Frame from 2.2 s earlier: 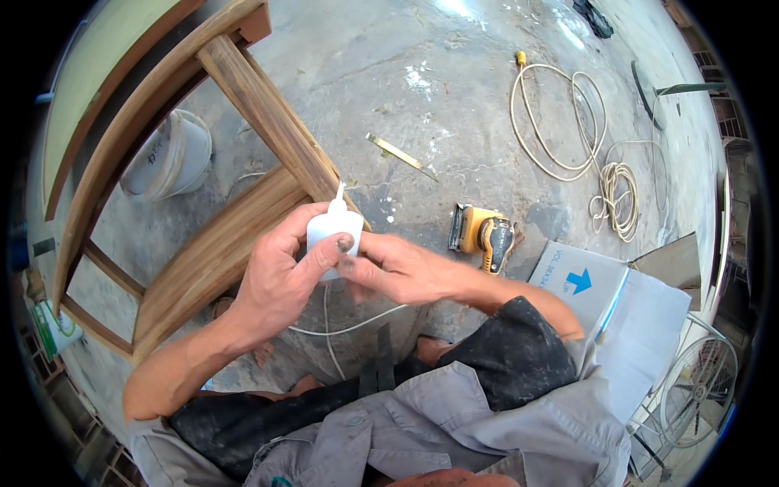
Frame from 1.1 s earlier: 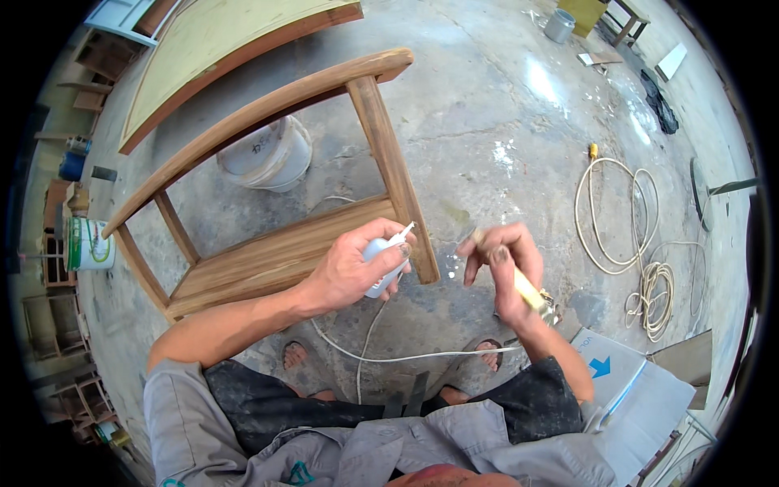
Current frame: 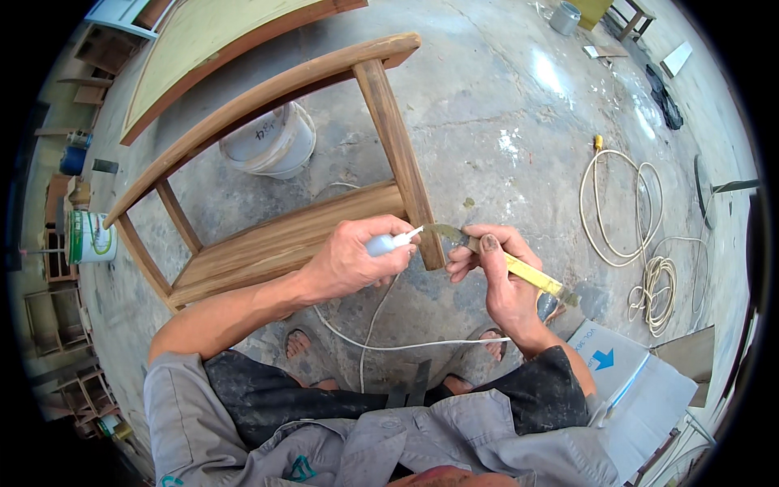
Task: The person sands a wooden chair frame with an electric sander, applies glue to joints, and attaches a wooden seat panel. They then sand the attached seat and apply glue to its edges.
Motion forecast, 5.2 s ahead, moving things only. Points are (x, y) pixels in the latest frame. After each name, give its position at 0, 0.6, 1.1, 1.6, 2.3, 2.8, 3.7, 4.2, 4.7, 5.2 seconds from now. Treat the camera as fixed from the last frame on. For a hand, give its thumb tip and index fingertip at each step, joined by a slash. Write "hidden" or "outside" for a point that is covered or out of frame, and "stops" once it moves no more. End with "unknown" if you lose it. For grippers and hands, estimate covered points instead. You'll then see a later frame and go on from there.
white glue bottle: (385, 245) (382, 245) (382, 243) (373, 251) (366, 254) (368, 257) (370, 252) (373, 249) (372, 243) (379, 236)
yellow scraper blade: (516, 267) (514, 267) (512, 266) (506, 243) (500, 262) (500, 247) (495, 244) (492, 273) (493, 278) (531, 224)
left hand: (407, 254)/(415, 243) (404, 255)/(412, 244) (404, 255)/(413, 244) (396, 258)/(401, 249) (387, 272)/(394, 267) (390, 270)/(391, 268) (390, 265)/(391, 260) (394, 261)/(394, 256) (391, 258)/(392, 253) (405, 249)/(408, 242)
right hand: (486, 240)/(467, 229) (483, 242)/(463, 232) (482, 241)/(463, 232) (475, 230)/(456, 230) (471, 249)/(449, 243) (473, 243)/(452, 240) (476, 237)/(452, 237) (469, 257)/(452, 244) (463, 253)/(446, 244) (521, 208)/(501, 215)

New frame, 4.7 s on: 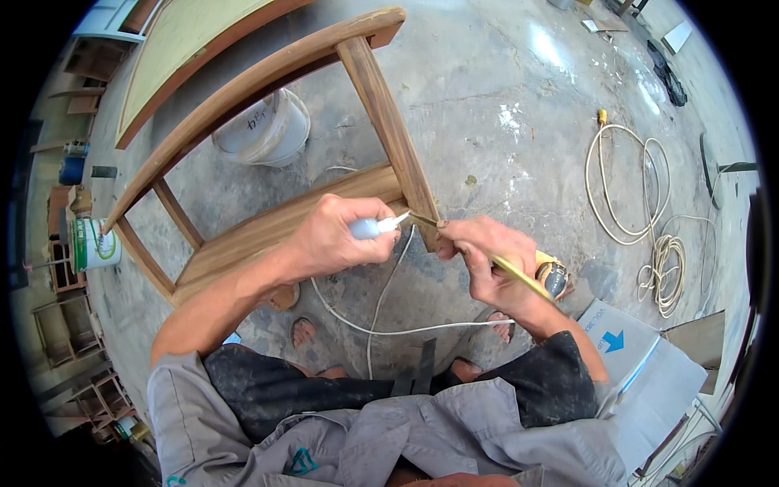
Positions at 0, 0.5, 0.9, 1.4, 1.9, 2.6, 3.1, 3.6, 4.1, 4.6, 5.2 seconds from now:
white glue bottle: (368, 228) (374, 220) (386, 219) (392, 222) (402, 229) (510, 189) (503, 209) (502, 208) (503, 203) (570, 113) (488, 163)
yellow scraper blade: (497, 259) (540, 202) (468, 202) (451, 195) (470, 218) (463, 230) stops
left hand: (389, 242)/(389, 237) (402, 233)/(404, 225) (410, 231)/(410, 226) (420, 234)/(412, 231) (418, 209)/(422, 209) (422, 226)/(426, 162) (371, 193)/(376, 158) (365, 196)/(369, 161) (375, 205)/(378, 170) (266, 351)/(265, 331) (272, 427)/(262, 428)
right hand: (463, 234)/(444, 226) (523, 184)/(502, 193) (435, 229)/(436, 201) (451, 209)/(450, 200) (475, 213)/(481, 212) (499, 198)/(499, 193) (501, 208)/(495, 214) (499, 207)/(497, 209) (497, 204)/(496, 205) (563, 127)/(571, 107) (481, 180)/(489, 148)

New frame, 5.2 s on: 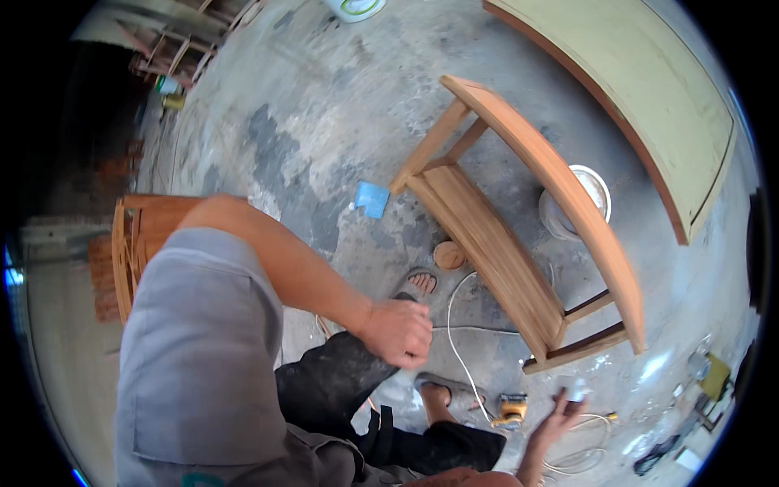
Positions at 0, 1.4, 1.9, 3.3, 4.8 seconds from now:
white glue bottle: (575, 391) (258, 409) (281, 462) (193, 233) (453, 409)
left hand: (414, 361)/(406, 353) (264, 419)/(257, 399) (286, 464)/(280, 454) (193, 241)/(201, 227) (439, 417)/(461, 419)
right hand: (567, 393)/(581, 387) outside outside (221, 422)/(227, 419) (387, 430)/(392, 426)

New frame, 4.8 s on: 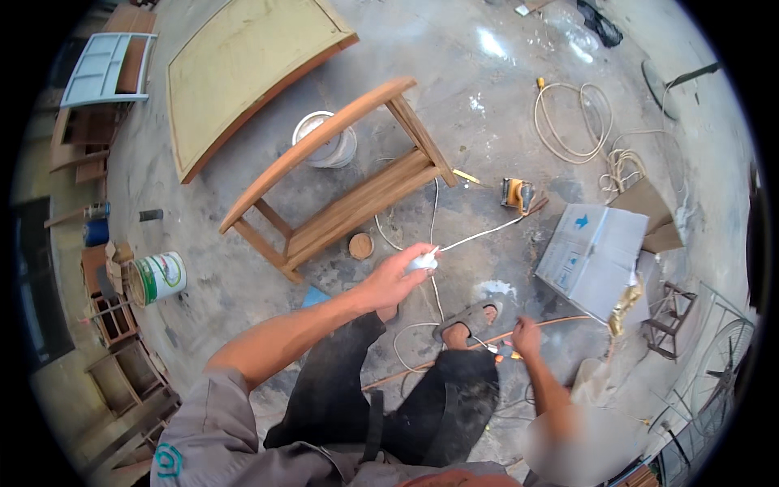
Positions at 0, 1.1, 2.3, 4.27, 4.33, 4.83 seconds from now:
white glue bottle: (421, 262) (440, 235) (455, 230) (457, 227) stops
wooden-handled metal chisel: (533, 209) (494, 257) (469, 234) (483, 233) (479, 231) (473, 234)
left hand: (428, 274)/(437, 254) (449, 230)/(452, 222) (464, 222)/(465, 213) (467, 220)/(467, 214) stops
right hand: (520, 322)/(519, 317) (504, 273)/(507, 264) (471, 241)/(471, 229) (491, 233)/(496, 219) (481, 237)/(486, 221) (473, 242)/(475, 225)

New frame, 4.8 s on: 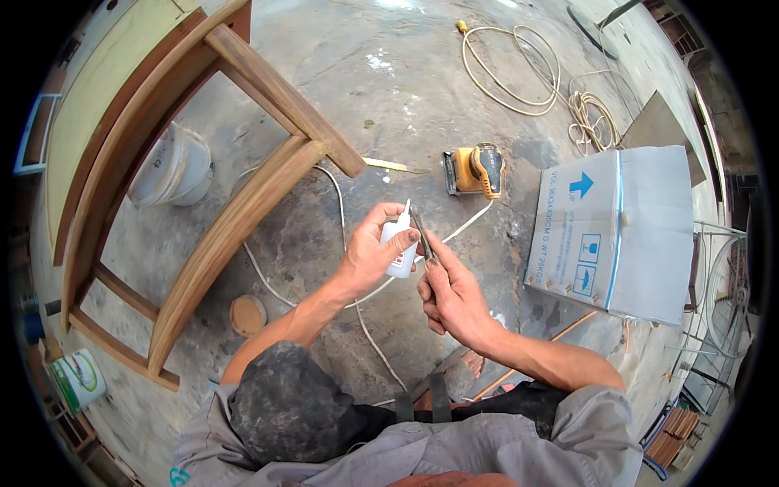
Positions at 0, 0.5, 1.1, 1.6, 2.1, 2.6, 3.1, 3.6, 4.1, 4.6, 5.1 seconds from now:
white glue bottle: (399, 246) (396, 240) (397, 237) (395, 229) (402, 242) (389, 248) (394, 252) (386, 257) (395, 233) (319, 99) (284, 21)
wooden-handled metal chisel: (428, 253) (423, 254) (420, 250) (414, 245) (503, 209) (490, 247) stops
left hand: (416, 230)/(411, 214) (410, 229)/(411, 218) (408, 228)/(413, 214) (404, 226)/(402, 206) (415, 240)/(416, 221) (401, 244)/(400, 225) (404, 248)/(403, 228) (397, 250)/(396, 235) (403, 228)/(405, 208) (309, 132)/(290, 95) (314, 172)/(294, 150)
right hand: (430, 268)/(424, 235) (426, 267)/(420, 235) (423, 266)/(417, 233) (412, 262)/(412, 223) (495, 215)/(489, 205) (504, 287)/(503, 255) (519, 310)/(520, 326) (642, 382)/(636, 381) (565, 281)/(547, 251) (325, 114)/(322, 97) (283, 13)/(287, 14)

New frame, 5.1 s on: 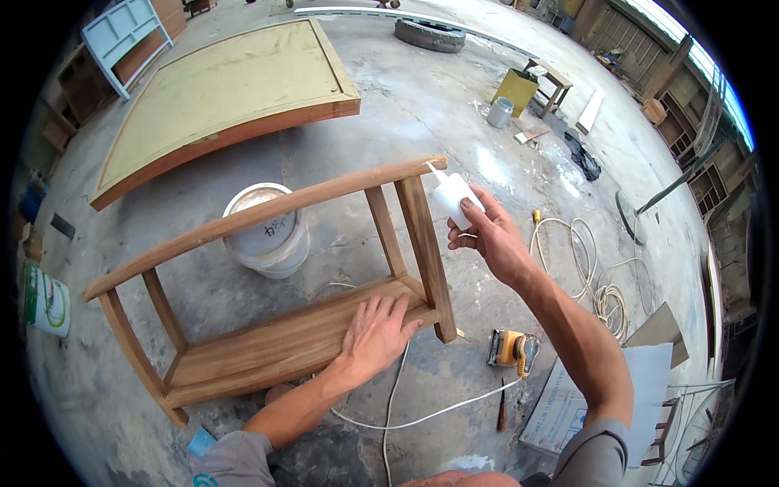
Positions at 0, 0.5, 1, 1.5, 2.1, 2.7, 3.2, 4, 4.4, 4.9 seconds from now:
white glue bottle: (456, 200) (463, 195) (464, 194) (461, 194) (462, 193) (464, 192) (474, 190) (475, 191) (450, 195) (449, 197)
right hand: (466, 200)/(455, 189) (473, 193)/(460, 187) (474, 191)/(461, 189) (472, 191)/(459, 190) (473, 189)/(460, 189) (474, 187)/(461, 188) (483, 187)/(473, 185) (481, 187)/(471, 186) (460, 191)/(448, 188) (461, 194)/(451, 190)

